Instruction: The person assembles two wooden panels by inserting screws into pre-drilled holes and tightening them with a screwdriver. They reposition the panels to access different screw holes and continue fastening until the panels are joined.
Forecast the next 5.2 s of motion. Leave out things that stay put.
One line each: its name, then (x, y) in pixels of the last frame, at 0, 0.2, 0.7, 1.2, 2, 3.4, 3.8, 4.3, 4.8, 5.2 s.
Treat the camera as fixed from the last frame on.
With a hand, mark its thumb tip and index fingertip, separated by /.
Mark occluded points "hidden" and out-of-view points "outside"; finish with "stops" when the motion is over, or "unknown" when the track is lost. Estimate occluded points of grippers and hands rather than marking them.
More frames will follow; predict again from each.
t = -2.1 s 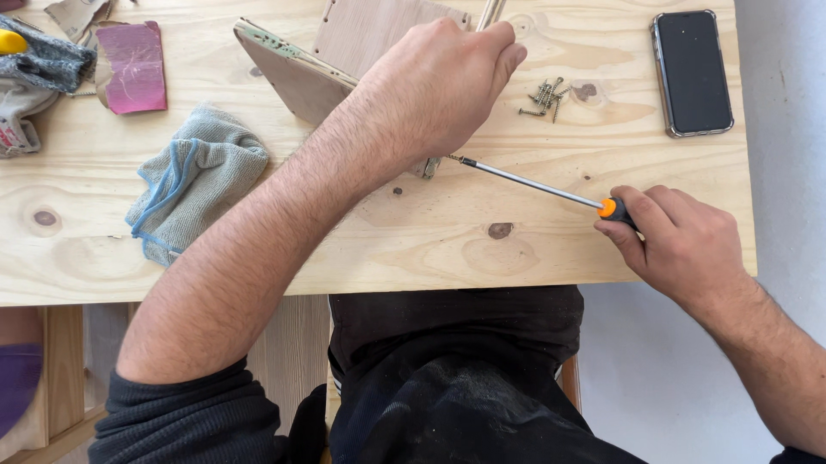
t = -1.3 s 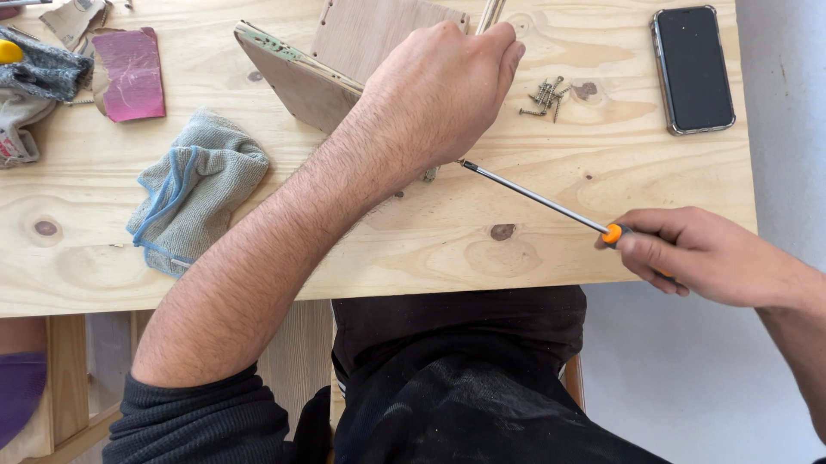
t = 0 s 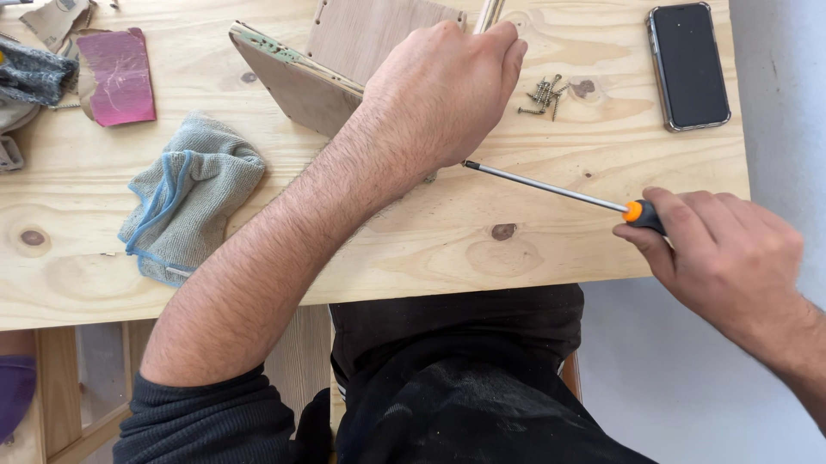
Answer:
screwdriver with orange and black handle: (623, 209) (607, 234) (604, 234) (606, 236) (610, 214) (617, 197) (619, 207) stops
left hand: (520, 49)/(491, 66) (518, 47)/(490, 65) (519, 47)/(490, 66) (517, 47)/(488, 68) (515, 50)/(487, 72) (516, 49)/(489, 67) (516, 48)/(488, 68) (518, 51)/(491, 65) (490, 74)/(486, 69) (491, 68)/(486, 69)
right hand: (617, 227)/(657, 196) (625, 243)/(655, 286) (622, 230)/(607, 275) (623, 237)/(606, 279) (615, 227)/(640, 206) (632, 207)/(656, 195) (640, 225)/(664, 207) (626, 234)/(645, 206) (640, 231)/(645, 204) (632, 228)/(651, 207)

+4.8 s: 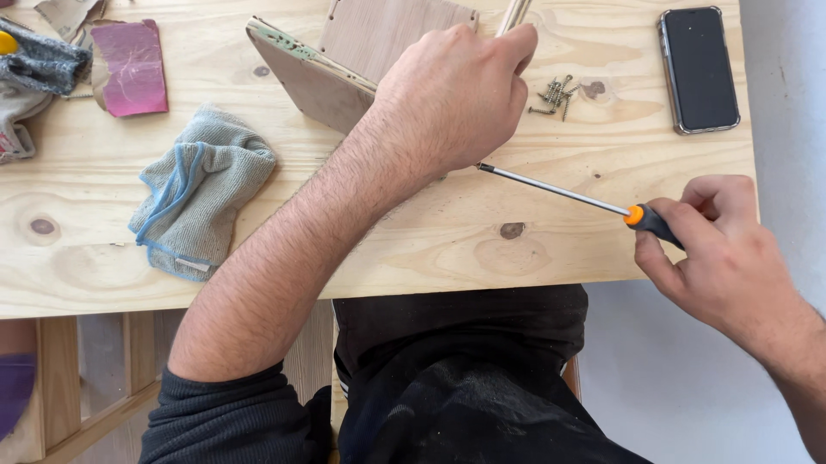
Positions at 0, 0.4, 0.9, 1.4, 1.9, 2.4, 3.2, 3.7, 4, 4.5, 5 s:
screwdriver with orange and black handle: (626, 213) (626, 212) (624, 225) (621, 232) (617, 233) (617, 237) (621, 231) (606, 232) (601, 224) (598, 225) (592, 230)
plywood panel with green-marked edge: (511, 21) (515, 20) (517, 16) (523, 22) (528, 23) hidden hidden hidden hidden hidden (526, 29)
left hand: (505, 76)/(501, 70) (507, 70)/(501, 70) (517, 74)/(525, 43) (518, 76)/(527, 53) (523, 71)/(539, 49) (508, 79)/(541, 51) (514, 87)/(524, 67) (509, 88)/(531, 66) (518, 84)/(536, 57) (533, 73)/(536, 57) (521, 90)/(534, 49)
right hand: (648, 234)/(653, 208) (640, 231)/(659, 211) (648, 246)/(655, 224) (636, 249)/(647, 235) (635, 257)/(641, 234) (625, 263)/(641, 244) (632, 256)/(643, 230) (616, 249)/(620, 225) (609, 240)/(612, 216) (606, 242)/(606, 218) (602, 248)/(601, 221)

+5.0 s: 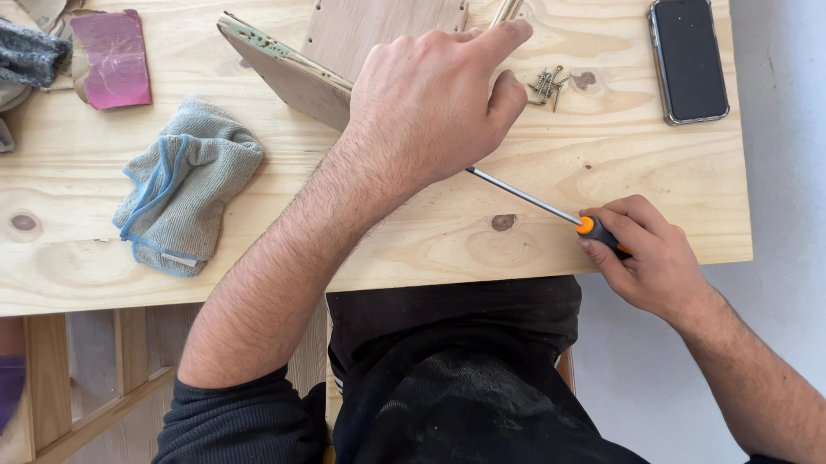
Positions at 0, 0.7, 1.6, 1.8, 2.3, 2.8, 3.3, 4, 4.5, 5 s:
screwdriver with orange and black handle: (578, 222) (574, 222) (597, 229) (599, 239) (611, 226) (609, 232) (601, 245) (608, 230) stops
left hand: (501, 79)/(514, 37) (494, 76)/(518, 40) (497, 78)/(499, 63) (499, 79)/(499, 63) (498, 82)/(491, 67) (497, 79)/(489, 64) (498, 85)/(489, 69) (499, 82)/(494, 62) stops
right hand: (588, 240)/(587, 213) (581, 239)/(581, 216) (601, 249)/(617, 235) (612, 257)/(622, 274) (611, 240)/(643, 228) (612, 260)/(634, 241) (606, 275)/(629, 263) (617, 248)/(639, 211) (622, 252)/(649, 222) (618, 257)/(647, 231)

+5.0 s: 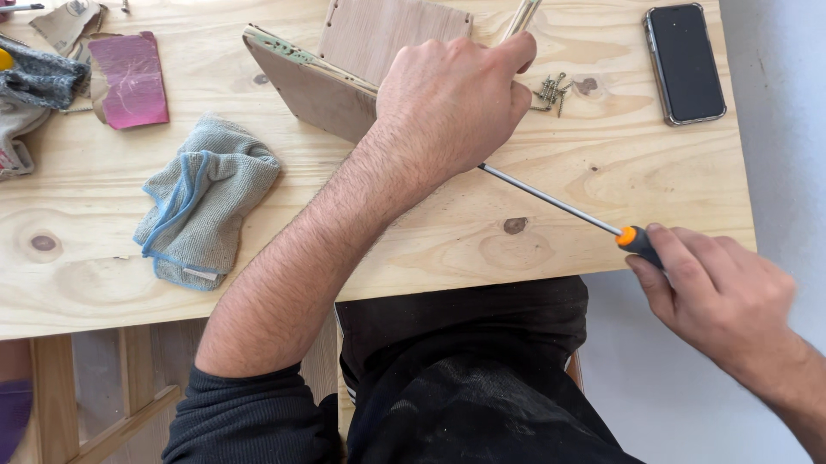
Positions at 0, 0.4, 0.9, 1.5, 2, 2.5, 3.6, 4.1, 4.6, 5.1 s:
screwdriver with orange and black handle: (618, 232) (621, 228) (615, 222) (597, 241) (619, 224) (597, 238) (586, 253) (589, 247) (592, 243) (591, 239)
plywood panel with green-speckled edge: (337, 101) (338, 102) (335, 100) (336, 100) (338, 105) (336, 106) (335, 111) (336, 111) (335, 113) (332, 120)
right hand: (630, 254)/(657, 228) (636, 244)/(663, 222) (627, 239)/(652, 218) (622, 269)/(607, 277) (634, 238)/(662, 217) (619, 262)/(603, 246) (605, 273)/(583, 287) (608, 255)/(592, 288) (604, 269)/(595, 279) (606, 249)/(580, 268)

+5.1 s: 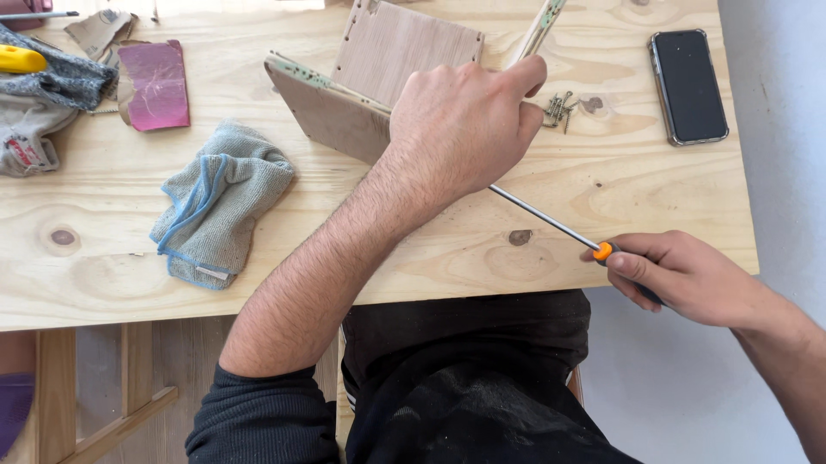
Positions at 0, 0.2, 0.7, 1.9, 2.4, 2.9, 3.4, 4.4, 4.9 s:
screwdriver with orange and black handle: (596, 247) (598, 235) (599, 216) (592, 212) (588, 206) (587, 215) (573, 215) (547, 46) (534, 46)
plywood panel with green-speckled edge: (352, 124) (351, 123) (349, 134) (336, 119) (343, 117) (348, 120) (342, 117) stops
plywood panel with green-marked edge: (532, 43) (531, 42) (512, 38) (507, 77) (508, 83) (510, 84) (512, 83) (506, 77) (494, 81)
small metal screw: hidden hidden hidden hidden hidden hidden (456, 175) (480, 169) (480, 169)
left hand: (522, 104)/(515, 93) (516, 113)/(519, 89) (492, 111)/(516, 88) (516, 172)/(436, 137) (490, 124)/(445, 137) (499, 120)/(457, 126) (443, 150)/(503, 111) (452, 183)/(505, 95) (448, 172)/(518, 107)
right hand: (610, 258)/(585, 276) (595, 258)/(601, 236) (594, 238)/(600, 209) (585, 227)/(600, 200) (580, 218)/(598, 193) (580, 233)/(588, 197) (561, 226)/(551, 197) (525, 62)/(517, 47) (513, 61)/(508, 52)

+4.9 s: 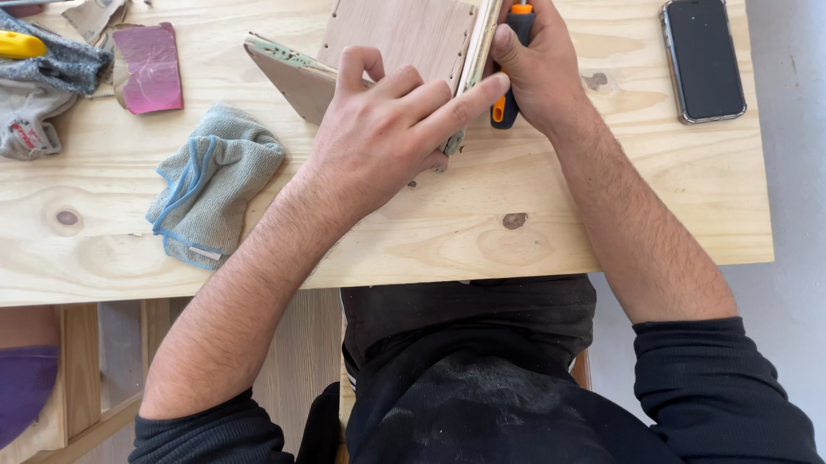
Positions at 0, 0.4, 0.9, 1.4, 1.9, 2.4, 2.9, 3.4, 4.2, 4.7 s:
screwdriver with orange and black handle: (521, 15) (523, 21) (561, 51) (592, 190) (501, 153) (506, 152) (593, 218) (591, 218) (595, 228) (605, 212)
left hand: (433, 151)/(497, 79) (436, 157)/(478, 103) (453, 161)/(480, 104) (453, 166)/(481, 102) (459, 160)/(473, 106) (487, 151)/(474, 103) (449, 170)/(482, 103) (449, 172)/(479, 105) stops
right hand: (496, 32)/(497, 24) (500, 34)/(501, 30) (524, 43)/(537, 61) (582, 215)/(577, 199) (487, 166)/(486, 160) (492, 170)/(484, 153) (600, 235)/(602, 206) (597, 235)/(598, 202) (613, 239)/(574, 254) (609, 229)/(631, 203)

